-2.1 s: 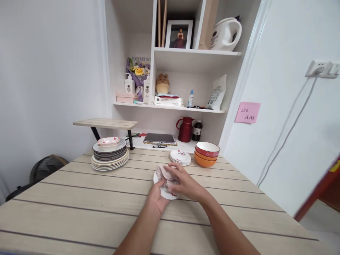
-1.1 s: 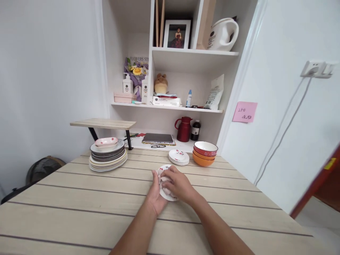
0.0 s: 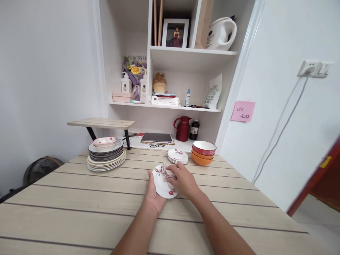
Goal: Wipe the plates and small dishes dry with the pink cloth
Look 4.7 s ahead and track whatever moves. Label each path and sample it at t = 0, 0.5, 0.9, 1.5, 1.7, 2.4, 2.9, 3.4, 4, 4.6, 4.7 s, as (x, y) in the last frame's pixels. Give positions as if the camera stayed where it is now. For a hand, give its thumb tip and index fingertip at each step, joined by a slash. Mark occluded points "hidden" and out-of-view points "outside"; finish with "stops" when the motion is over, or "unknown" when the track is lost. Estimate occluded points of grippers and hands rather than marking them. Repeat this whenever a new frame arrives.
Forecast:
small white plate with red flowers: (165, 182) (167, 185) (157, 177) (165, 180) (160, 178) (158, 179) (162, 180) (162, 180) (160, 178) (170, 188) (166, 185)
pink cloth: (168, 174) (163, 179) (168, 186) (172, 175) (167, 192) (167, 186) (163, 182) (168, 173) (166, 180) (163, 176) (162, 181)
left hand: (153, 170)/(166, 167) (156, 170)/(169, 169) (143, 170)/(155, 164) (155, 169)/(166, 167) (150, 169)/(162, 168) (148, 169)/(158, 166) (153, 169)/(164, 168) (152, 170)/(162, 167) (149, 169)/(159, 166) (161, 172)/(173, 171) (157, 172)/(167, 170)
right hand: (170, 179)/(168, 171) (165, 180)/(160, 173) (168, 185)/(166, 178) (171, 174)/(172, 171) (163, 188)/(162, 183) (163, 179)/(162, 175) (165, 187)/(161, 180) (176, 178)/(170, 171) (175, 184)/(168, 178) (169, 182)/(158, 178) (169, 187)/(157, 185)

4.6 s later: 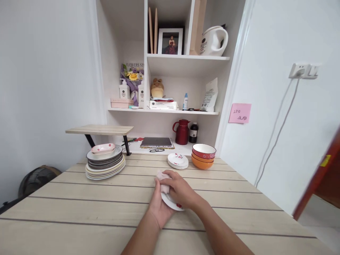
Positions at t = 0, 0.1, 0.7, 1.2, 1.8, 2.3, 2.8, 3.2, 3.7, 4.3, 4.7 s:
small white plate with red flowers: (171, 195) (167, 192) (165, 187) (164, 188) (167, 190) (167, 189) (169, 195) (169, 190) (170, 194) (166, 189) (169, 191)
pink cloth: (164, 183) (163, 187) (173, 179) (163, 192) (164, 184) (173, 184) (161, 187) (173, 184) (163, 187) (171, 198) (170, 180)
left hand: (161, 178)/(173, 177) (157, 178)/(168, 175) (152, 176)/(164, 172) (153, 178)/(163, 175) (156, 177)/(166, 174) (155, 177)/(167, 174) (158, 177)/(170, 176) (157, 178)/(169, 174) (158, 178)/(170, 176) (153, 178)/(167, 176) (155, 178)/(169, 176)
right hand: (170, 189)/(158, 185) (170, 194)/(158, 192) (181, 187)/(169, 180) (168, 199)/(156, 197) (172, 191)/(159, 183) (178, 193)/(170, 190) (170, 192)/(156, 182) (180, 192)/(171, 187) (171, 193)/(158, 187) (176, 209)/(170, 199) (172, 188)/(168, 179)

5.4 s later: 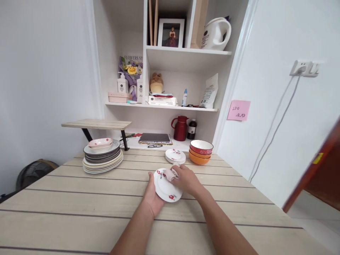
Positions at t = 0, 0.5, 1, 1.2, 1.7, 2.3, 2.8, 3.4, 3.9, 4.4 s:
pink cloth: (170, 174) (163, 175) (167, 189) (163, 177) (164, 189) (168, 182) (166, 178) (167, 183) (169, 186) (171, 174)
right hand: (173, 182)/(171, 173) (166, 184)/(162, 171) (171, 200)/(166, 188) (166, 186)/(161, 172) (165, 199)/(164, 191) (172, 189)/(171, 183) (167, 171)/(161, 169) (173, 168)/(169, 170) (174, 192)/(166, 186) (171, 178)/(168, 170)

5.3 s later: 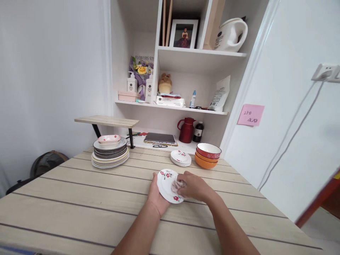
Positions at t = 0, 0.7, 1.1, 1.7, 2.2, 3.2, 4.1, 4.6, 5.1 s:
pink cloth: (179, 186) (179, 183) (167, 178) (170, 187) (181, 179) (179, 177) (176, 193) (177, 171) (173, 190)
right hand: (181, 192)/(178, 185) (181, 190)/(179, 183) (167, 182)/(166, 174) (170, 195)/(166, 186) (179, 182)/(181, 178) (178, 180)/(179, 176) (179, 202)/(170, 193) (177, 175)/(175, 168) (175, 199)/(167, 191)

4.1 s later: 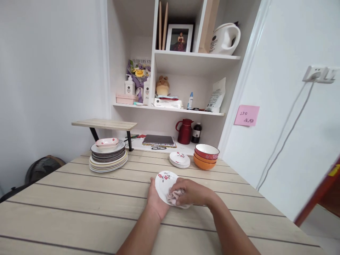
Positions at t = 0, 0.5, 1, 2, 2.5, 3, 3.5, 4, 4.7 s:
small white plate with red flowers: (169, 188) (174, 190) (170, 189) (170, 189) (175, 191) (171, 189) (175, 191) (171, 189) (172, 193)
pink cloth: (176, 196) (176, 173) (172, 193) (175, 192) (175, 173) (178, 193) (175, 173) (178, 194) (166, 185)
left hand: (156, 176)/(171, 174) (162, 174)/(175, 175) (156, 177)/(171, 176) (155, 176)/(172, 176) (163, 174)/(177, 176) (157, 176)/(173, 176) (164, 174)/(177, 177) (157, 176)/(173, 176) (160, 175)/(174, 176)
right hand: (179, 205)/(169, 196) (176, 178)/(174, 171) (174, 203)/(167, 194) (177, 202)/(169, 192) (176, 176)/(173, 168) (180, 202)/(172, 192) (176, 177)/(171, 168) (179, 203)/(170, 192) (169, 191)/(161, 182)

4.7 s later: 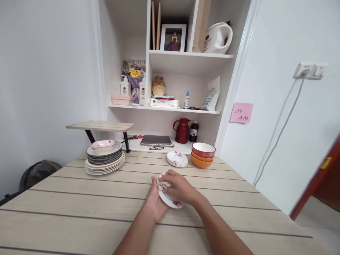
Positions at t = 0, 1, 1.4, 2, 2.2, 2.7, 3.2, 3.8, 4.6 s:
pink cloth: (164, 185) (165, 188) (173, 176) (173, 185) (176, 175) (169, 176) (171, 176) (172, 174) (178, 191)
right hand: (167, 191)/(158, 182) (169, 195)/(159, 188) (174, 180)/(169, 173) (174, 192)/(167, 183) (174, 181)/(171, 172) (169, 180)/(165, 171) (172, 181)/(167, 169) (173, 178)/(170, 170) (181, 196)/(174, 188)

